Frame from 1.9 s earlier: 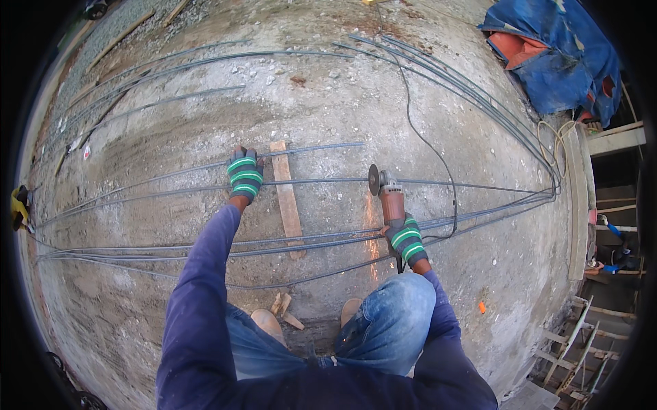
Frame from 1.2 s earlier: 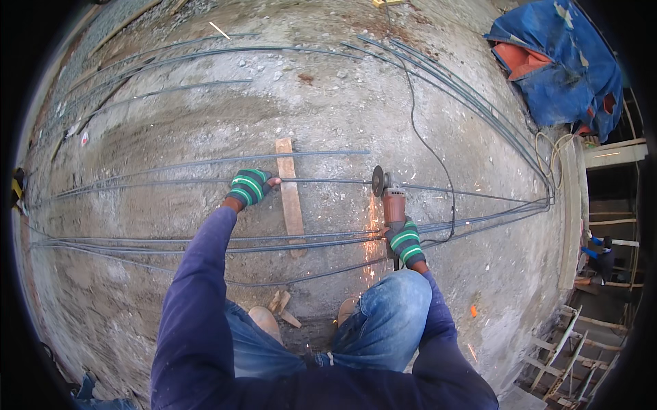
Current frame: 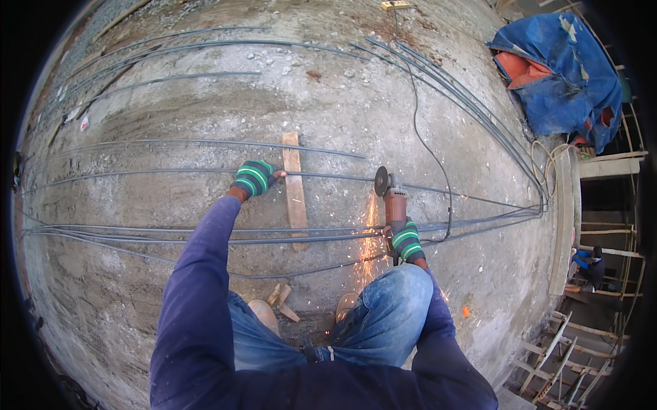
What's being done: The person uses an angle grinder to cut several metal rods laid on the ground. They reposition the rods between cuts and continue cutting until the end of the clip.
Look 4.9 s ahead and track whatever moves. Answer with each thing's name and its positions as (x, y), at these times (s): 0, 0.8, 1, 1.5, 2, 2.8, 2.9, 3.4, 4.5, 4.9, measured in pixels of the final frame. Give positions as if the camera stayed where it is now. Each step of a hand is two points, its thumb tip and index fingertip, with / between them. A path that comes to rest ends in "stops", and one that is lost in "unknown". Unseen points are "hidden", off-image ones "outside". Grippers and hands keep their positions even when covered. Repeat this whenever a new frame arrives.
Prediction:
long steel rod: (203, 170) (200, 169) (199, 170) (196, 169) (194, 169) (193, 169) (192, 169) (192, 169) (192, 169) (184, 167)
left hand: (283, 173)/(269, 177) (285, 173)/(271, 175) (279, 172)/(269, 171) (266, 173)/(263, 169) (267, 173)/(264, 170) (267, 172)/(262, 169) (267, 172)/(262, 169) (267, 172)/(261, 169) (268, 171)/(263, 169) (268, 164)/(263, 163)

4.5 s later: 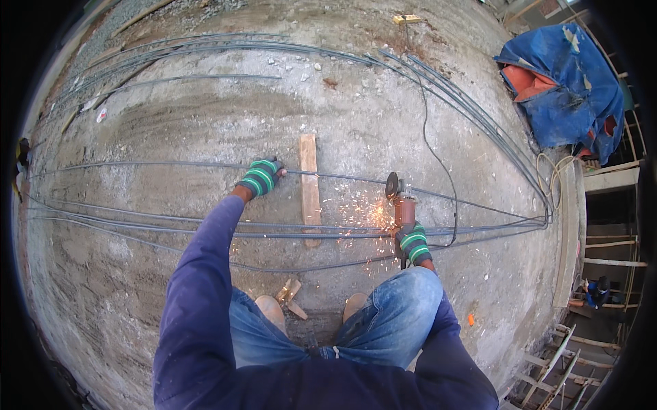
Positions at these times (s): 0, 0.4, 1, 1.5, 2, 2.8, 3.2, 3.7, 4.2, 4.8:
red angle grinder: (404, 210) (411, 214) (456, 227) (470, 233) (483, 237) (491, 252) (487, 203) (457, 231) (392, 217) (369, 213)
long steel rod: (210, 164) (203, 161) (213, 118) (171, 131) (171, 131) (197, 131) (149, 181) (175, 175) (199, 174) (198, 185)
long steel rod: hidden hidden hidden (177, 209) (168, 173) (178, 171) (178, 171) (178, 171) (197, 172) (197, 184)
left hand: (284, 171)/(279, 169) (284, 164)/(279, 163) (280, 90)/(273, 85) (304, 229)/(292, 224) (310, 184)/(293, 181) (278, 126)/(269, 123) (286, 177)/(277, 168) (292, 180)/(283, 175) (287, 180)/(277, 177) (285, 193)/(273, 188)
right hand: (395, 230)/(403, 225) (398, 234)/(405, 228) (442, 242)/(442, 242) (456, 238)/(452, 241) (464, 238)/(460, 241) (475, 261)/(473, 260) (448, 226)/(447, 228) (442, 248)/(441, 247) (378, 239)/(386, 232) (355, 235)/(366, 229)

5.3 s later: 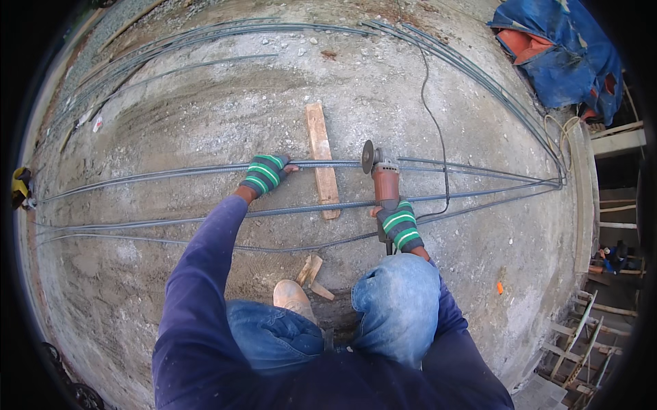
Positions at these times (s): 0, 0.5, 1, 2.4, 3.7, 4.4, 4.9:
long steel rod: (202, 167) (200, 168) (192, 170) (171, 152) hidden hidden hidden
long steel rod: (202, 171) (201, 172) (195, 173) (193, 172) stops
left hand: (296, 169)/(283, 165) (298, 167)/(285, 164) (298, 168)/(285, 165) (255, 135)/(246, 126) (264, 171)/(265, 167) stops

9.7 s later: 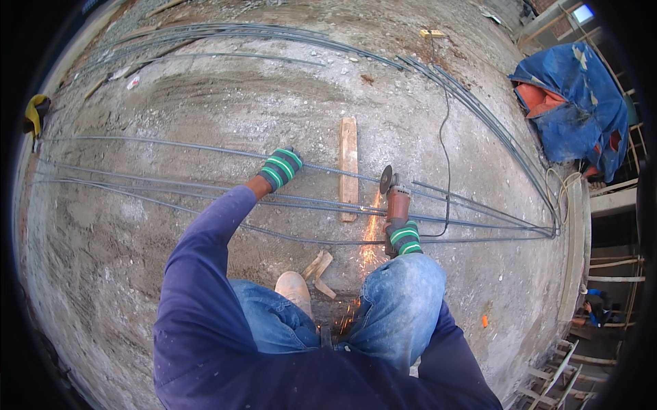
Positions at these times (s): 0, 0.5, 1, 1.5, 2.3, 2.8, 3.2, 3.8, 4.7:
red angle grinder: (397, 205) (397, 206) (397, 205) (399, 210) (464, 237) (496, 241) (519, 220) (506, 239) (452, 212)
long steel rod: (218, 149) (216, 149) (217, 148) (215, 148) (253, 99) (235, 101) (235, 101) (241, 99) (169, 143)
long steel rod: hidden hidden hidden hidden hidden (221, 189) (211, 154) (228, 152) (173, 146)
left hand: (293, 165)/(294, 164) (294, 165)/(294, 165) (293, 168)/(294, 165) (293, 168)/(295, 164) (325, 100)/(323, 91) (329, 209)/(317, 206) (335, 179)/(322, 173) (316, 109)/(310, 107) (316, 169)/(310, 165)
right hand: (387, 227)/(395, 225) (387, 227)/(395, 225) (388, 227)/(396, 224) (390, 230)/(397, 227) (449, 250)/(451, 250) (484, 249)/(480, 249) (486, 243)/(480, 242) (493, 250)/(494, 248) (433, 227)/(434, 224)

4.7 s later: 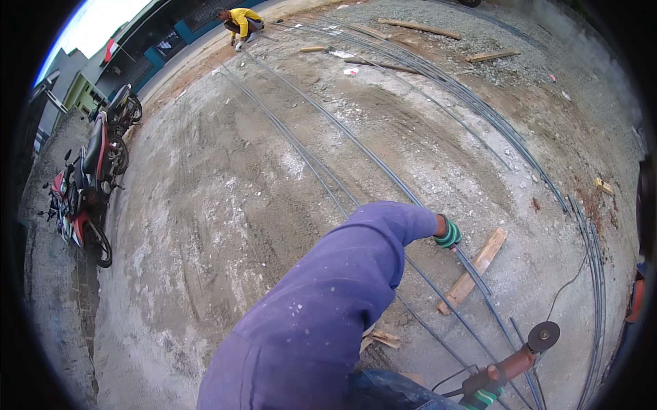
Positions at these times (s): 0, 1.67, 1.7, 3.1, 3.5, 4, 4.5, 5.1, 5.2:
red angle grinder: (513, 365) (475, 330) stops
long steel rod: (361, 145) (402, 188) (401, 188) (405, 178) (402, 176) (408, 137) (408, 137) hidden hidden
long steel rod: (359, 148) (394, 186) (394, 186) (396, 183) stops
left hand: (451, 253)/(449, 246) (450, 250)/(448, 245) (449, 250)/(447, 246) (464, 239)/(459, 229) (456, 242)/(450, 234) (447, 239)/(443, 232) (443, 243)/(443, 238) stops
right hand: (491, 366)/(493, 365) (457, 334)/(463, 339) stops

